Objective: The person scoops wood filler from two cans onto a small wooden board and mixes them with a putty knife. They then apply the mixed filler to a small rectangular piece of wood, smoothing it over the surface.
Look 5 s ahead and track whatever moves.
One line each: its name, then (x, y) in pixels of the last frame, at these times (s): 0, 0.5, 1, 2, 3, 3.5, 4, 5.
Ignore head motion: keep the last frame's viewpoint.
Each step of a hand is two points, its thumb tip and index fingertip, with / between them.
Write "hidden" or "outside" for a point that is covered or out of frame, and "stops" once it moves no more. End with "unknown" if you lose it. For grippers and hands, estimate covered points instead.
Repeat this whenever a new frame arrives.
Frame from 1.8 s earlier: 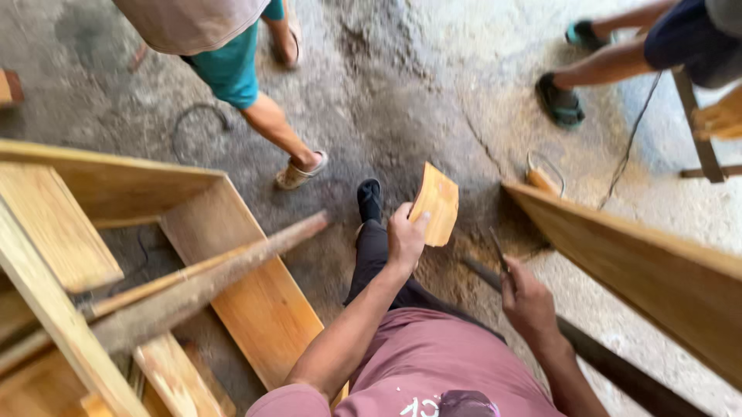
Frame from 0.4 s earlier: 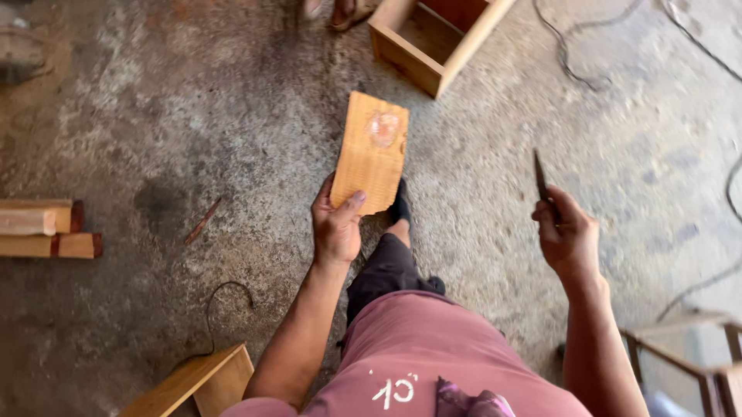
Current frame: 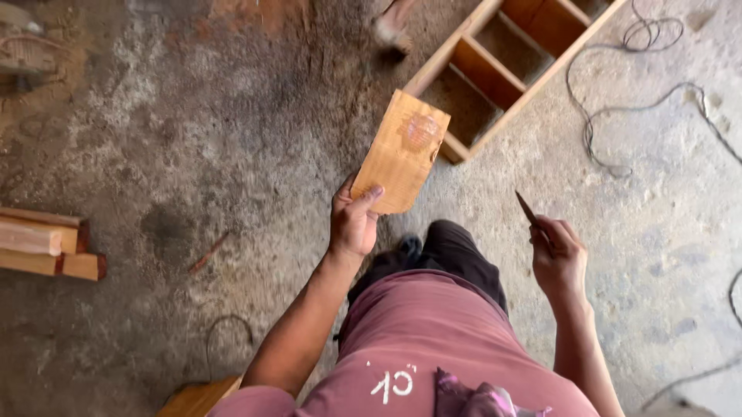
small wooden mixing board: (400, 153) outside outside outside outside stops
putty knife: (534, 220) outside outside outside outside outside outside outside
left hand: (377, 189)/(379, 168) outside outside outside unknown
right hand: (537, 235)/(538, 223) outside outside outside outside outside outside outside

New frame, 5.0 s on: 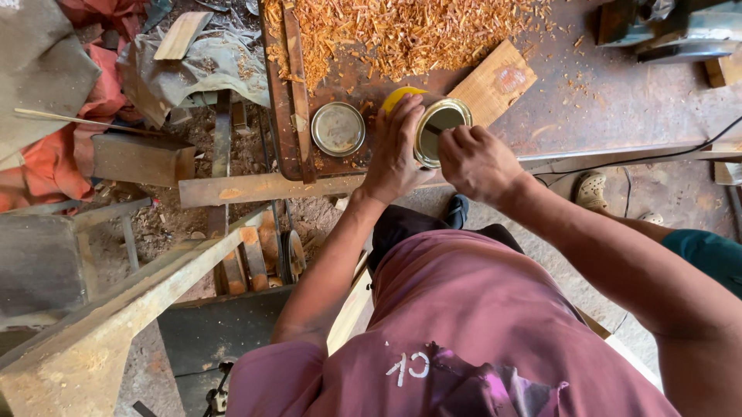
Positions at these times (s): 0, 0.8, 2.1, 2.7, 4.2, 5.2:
putty knife: (439, 132) hidden (624, 133) (536, 98) hidden hidden
yellow-labelled filler can: (427, 123) (431, 133) (456, 117) (465, 117) (495, 137) (493, 133)
left hand: (443, 159)/(422, 108) (443, 163)/(428, 119) (470, 141)/(460, 80) (471, 144)/(448, 87) (502, 178)/(512, 127) (490, 161)/(501, 115)
right hand: (452, 154)/(456, 141) (456, 159)/(459, 148) (647, 151)/(639, 139) (553, 113)/(544, 103) (511, 167)/(507, 165) (514, 165)/(518, 147)

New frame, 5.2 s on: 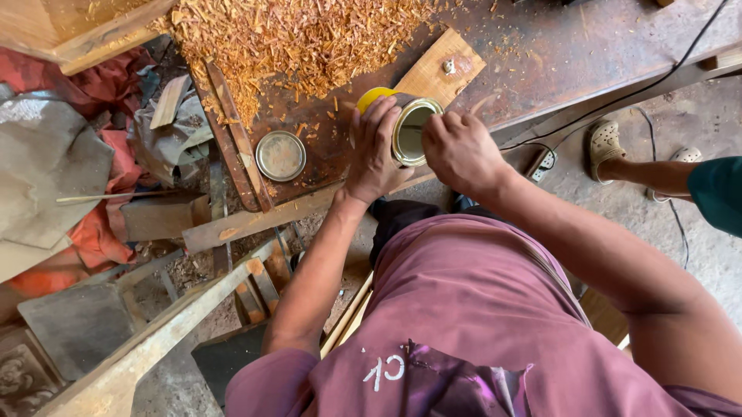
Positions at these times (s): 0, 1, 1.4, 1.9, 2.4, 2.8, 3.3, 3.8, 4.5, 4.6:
putty knife: hidden (470, 116) (532, 79) (491, 83) (480, 98) (470, 113) (455, 134) (516, 74) (491, 70) (489, 80)
yellow-labelled filler can: (402, 125) (390, 121) (405, 98) (412, 100) (411, 116) (418, 119) (415, 127) (372, 112) stops
left hand: (419, 150)/(397, 108) (420, 144)/(391, 96) (425, 125)/(387, 74) (427, 134)/(379, 84) (422, 148)/(389, 100) (442, 155)/(418, 113) (436, 153)/(408, 109) (401, 136)/(341, 105) (313, 170)/(257, 130) (309, 169)/(255, 123)
right hand: (436, 150)/(436, 131) (491, 116)/(480, 110) (565, 89)/(554, 81) (509, 93)/(499, 83) (550, 95)/(528, 91) (444, 149)/(447, 139) (472, 132)/(459, 128) (537, 78)/(530, 75) (520, 84)/(502, 72) (520, 96)/(496, 80)

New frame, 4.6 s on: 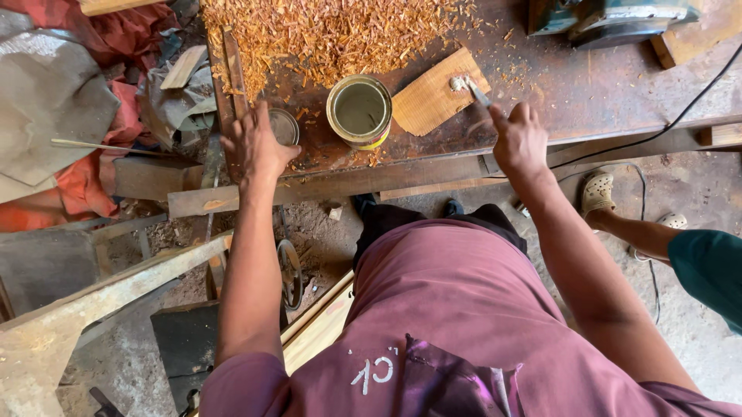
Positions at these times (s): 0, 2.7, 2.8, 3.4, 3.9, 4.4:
putty knife: (487, 102) (518, 82) (517, 84) (469, 118) (398, 111) (412, 118)
metal lid of the yellow can: (276, 131) hidden (312, 73) stops
blue-labelled filler can: hidden (439, 10) (410, 118) (368, 127) (371, 125) (375, 117)
red-stained metal lid of the blue can: hidden outside (405, 108) (361, 118) (315, 158) (289, 152)
left hand: (300, 153)/(255, 97) (435, 106)/outside (425, 155)/(412, 52) (389, 137)/(354, 81) (338, 163)/(302, 124) (397, 145)/(333, 109)
right hand: (512, 123)/(493, 104) (526, 90)/(529, 89) (524, 90)/(528, 89) (480, 130)/(479, 123) (433, 114)/(421, 110) (440, 114)/(430, 110)

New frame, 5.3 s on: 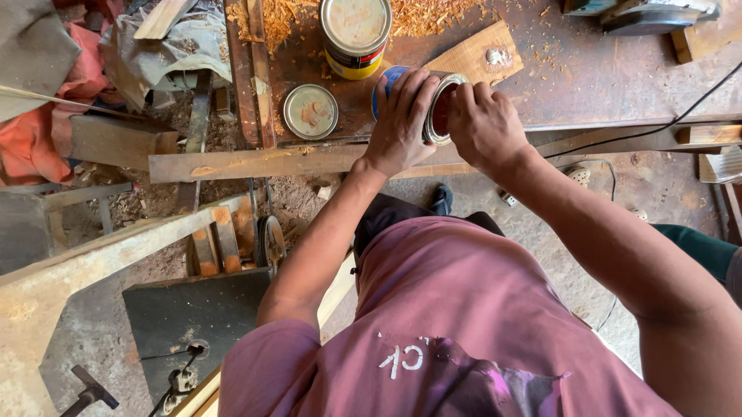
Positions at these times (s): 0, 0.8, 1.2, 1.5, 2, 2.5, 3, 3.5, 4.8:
putty knife: hidden (540, 99) (552, 74) (531, 64) (566, 49) (514, 94) (533, 93) (550, 93) (537, 83)
blue-labelled filler can: (420, 104) (445, 98) (453, 92) (431, 86) (405, 90) (442, 98) (449, 100) (412, 82) (371, 64)
red-stained metal lid of the blue can: (311, 111) (311, 111) (311, 111) (311, 111) (311, 111) (311, 111) (311, 111) (313, 111) (369, 55)
left hand: (441, 132)/(434, 80) (454, 125)/(443, 66) (460, 120)/(447, 58) (444, 122)/(409, 56) (390, 139)/(342, 89) (459, 125)/(433, 80) (461, 127)/(446, 86) (362, 134)/(319, 83) (394, 108)/(412, 29)
right hand: (460, 123)/(465, 106) (578, 108)/(569, 105) (573, 84)/(560, 80) (548, 69)/(539, 59) (590, 57)/(578, 55) (551, 98)/(530, 88) (489, 123)/(486, 121) (582, 99)/(570, 92) (555, 107)/(550, 92)

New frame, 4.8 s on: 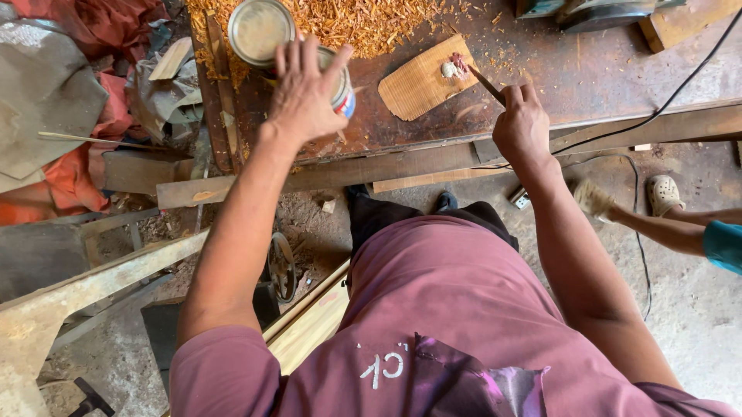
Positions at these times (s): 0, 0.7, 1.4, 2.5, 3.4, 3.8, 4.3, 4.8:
small wooden mixing board: (429, 78) (429, 78) (429, 78) (429, 78) (391, 224) (381, 379) outside (319, 388)
putty knife: (489, 87) (481, 88) (486, 56) (471, 76) (437, 215) (390, 371) outside (283, 293)
left hand: (341, 127)/(347, 52) (423, 120)/(399, 60) (426, 117)/(401, 57) (424, 118)/(400, 57) (426, 252)/(365, 262) (420, 379)/outside outside (354, 386)/outside
right hand: (511, 110)/(503, 94) (492, 100)/(485, 83) (494, 69)/(487, 74) (490, 87)/(473, 79) (451, 205)/(429, 218) (398, 354)/(388, 373) (366, 410)/outside (291, 284)/(280, 293)

